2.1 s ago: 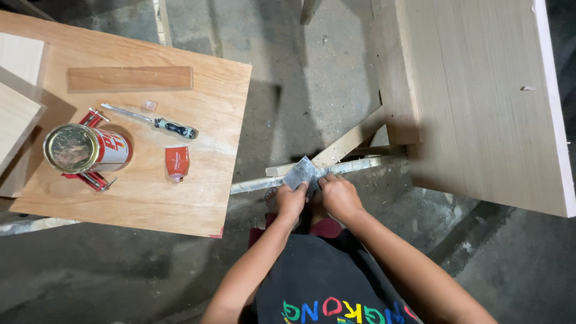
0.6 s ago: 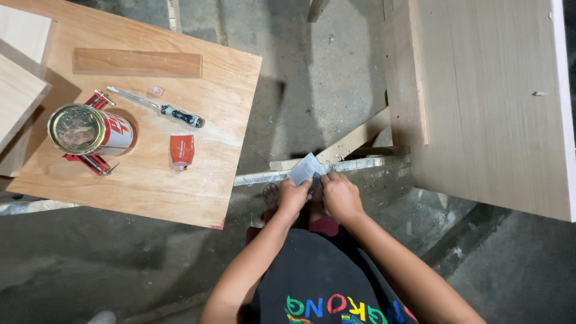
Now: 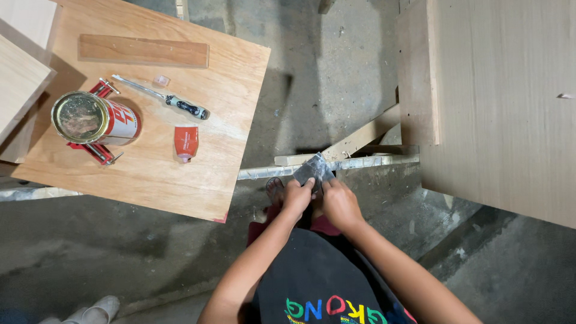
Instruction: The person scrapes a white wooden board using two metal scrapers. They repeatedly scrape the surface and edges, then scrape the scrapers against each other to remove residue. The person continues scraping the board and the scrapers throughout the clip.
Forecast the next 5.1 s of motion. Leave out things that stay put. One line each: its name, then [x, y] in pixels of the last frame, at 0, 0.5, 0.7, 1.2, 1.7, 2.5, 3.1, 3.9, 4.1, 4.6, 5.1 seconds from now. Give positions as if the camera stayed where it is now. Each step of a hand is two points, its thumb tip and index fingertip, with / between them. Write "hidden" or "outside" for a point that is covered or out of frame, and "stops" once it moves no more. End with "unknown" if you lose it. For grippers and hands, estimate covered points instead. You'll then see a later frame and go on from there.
right hand: [325, 197]/[324, 190] [324, 191]/[324, 185] [326, 189]/[324, 184] [333, 193]/[329, 191] [327, 179]/[324, 176] [332, 193]/[328, 188] [325, 187]/[326, 181] [332, 189]/[329, 188] [325, 178]/[324, 176] [327, 196]/[328, 190] [326, 181]/[324, 176]

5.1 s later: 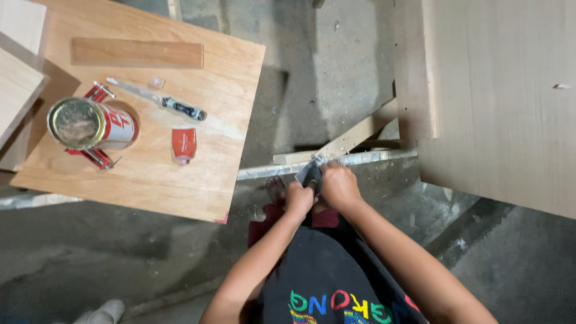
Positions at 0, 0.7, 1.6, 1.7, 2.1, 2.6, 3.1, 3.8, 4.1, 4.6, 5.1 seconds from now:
flat metal scraper: [308, 175] [307, 171] [307, 175] [306, 175] [306, 175] [304, 174] [303, 174] [302, 175] [303, 176] [307, 186] [322, 165]
flat metal scraper: [318, 178] [319, 176] [318, 179] [318, 180] [320, 182] [314, 177] [316, 178] [315, 177] [315, 177] [340, 132] [353, 136]
left hand: [315, 182]/[313, 191] [310, 184]/[310, 190] [311, 186]/[311, 192] [310, 186]/[309, 192] [310, 185]/[308, 192] [308, 186]/[308, 193] [308, 186]/[307, 193] [308, 187]/[308, 193] [310, 186]/[308, 193] [303, 191]/[302, 195] [318, 166]/[311, 171]
right hand: [326, 179]/[324, 174] [329, 181]/[327, 175] [328, 178]/[326, 173] [330, 181]/[327, 177] [331, 185]/[328, 181] [326, 171]/[324, 170] [328, 173]/[326, 172] [326, 171]/[324, 171] [323, 175]/[325, 172] [343, 136]/[346, 112] [356, 132]/[364, 123]

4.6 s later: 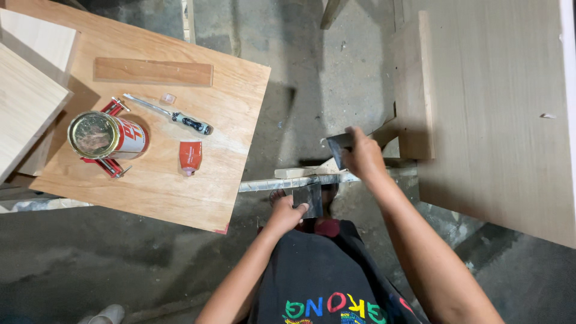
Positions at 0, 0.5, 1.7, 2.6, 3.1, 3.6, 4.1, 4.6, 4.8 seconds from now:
flat metal scraper: [308, 201] [322, 181] [322, 170] [319, 172] [321, 170] [322, 164] [311, 169] [311, 158] [321, 161]
flat metal scraper: [341, 149] [353, 154] [356, 161] [352, 169] [353, 166] [368, 158] [366, 161] [358, 180] [336, 184]
left hand: [303, 205]/[302, 209] [318, 182]/[311, 186] [314, 179]/[317, 173] [309, 179]/[312, 170] [317, 174]/[319, 166] [318, 161]/[319, 170] [297, 159]/[302, 179] [309, 165]/[307, 168] [319, 169]/[317, 173]
right hand: [343, 154]/[347, 131] [356, 151]/[363, 142] [361, 167]/[357, 163] [354, 174]/[350, 170] [360, 170]/[352, 159] [371, 154]/[375, 153] [366, 163]/[371, 155] [356, 192]/[358, 170] [346, 200]/[339, 184]

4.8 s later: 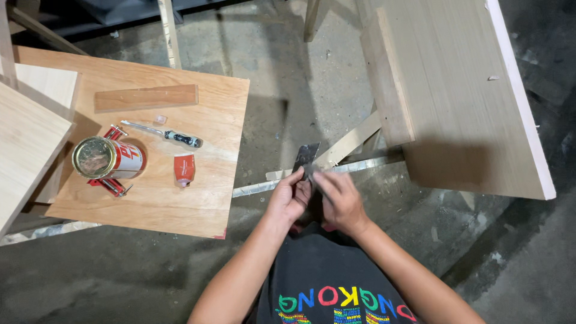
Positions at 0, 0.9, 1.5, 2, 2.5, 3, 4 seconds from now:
flat metal scraper: [305, 160] [298, 163] [297, 157] [314, 154] [326, 154] [317, 146] [321, 134]
flat metal scraper: [312, 176] [323, 163] [352, 154] [432, 133] [493, 118] [473, 91] [457, 12]
left hand: [304, 168]/[303, 172] [300, 170]/[297, 174] [296, 164]/[290, 163] [314, 163]/[308, 159] [322, 162]/[319, 157] [314, 154]/[312, 150] [318, 143]/[315, 138]
right hand: [326, 190]/[314, 175] [335, 171]/[323, 156] [355, 152]/[360, 150] [444, 136]/[437, 142] [485, 132]/[471, 142] [464, 108]/[453, 106] [449, 32]/[444, 32]

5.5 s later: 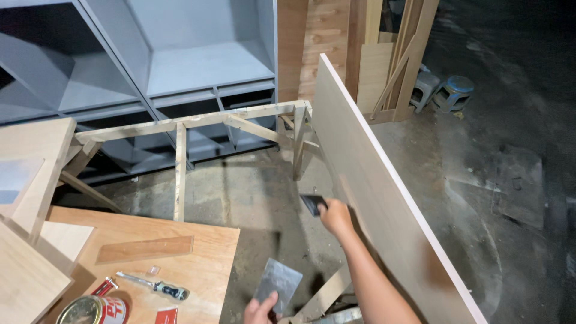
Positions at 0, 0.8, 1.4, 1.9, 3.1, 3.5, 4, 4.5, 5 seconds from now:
flat metal scraper: [278, 286] [303, 298] outside [267, 315] outside outside outside outside outside
flat metal scraper: [314, 204] [334, 292] outside hidden hidden outside outside outside outside
left hand: [276, 291]/[265, 290] [299, 304]/[297, 283] [274, 323]/[275, 320] outside/[273, 321] outside outside [301, 319]/[300, 312] outside [411, 315]/outside
right hand: [322, 206]/[324, 203] [335, 302]/[331, 290] outside outside outside outside outside outside outside

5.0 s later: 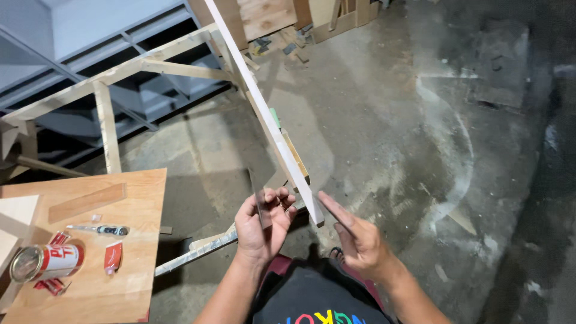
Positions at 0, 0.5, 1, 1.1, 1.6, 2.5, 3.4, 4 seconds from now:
flat metal scraper: [262, 209] [266, 204] [268, 204] [268, 204] [268, 202] [272, 201] stops
flat metal scraper: [337, 213] [312, 194] [308, 186] [307, 184] [321, 197] [284, 139] [284, 136] [299, 168]
left hand: [263, 194]/[268, 203] [269, 196]/[275, 204] [269, 194]/[275, 203] [269, 194]/[276, 203] [271, 194]/[276, 201] [274, 192]/[277, 197] stops
right hand: [337, 227]/[327, 200] [330, 216]/[314, 180] [308, 205]/[304, 166] [306, 204]/[303, 164] [337, 201]/[321, 180] [287, 97]/[291, 119] [289, 94]/[281, 107] [290, 126]/[289, 146]

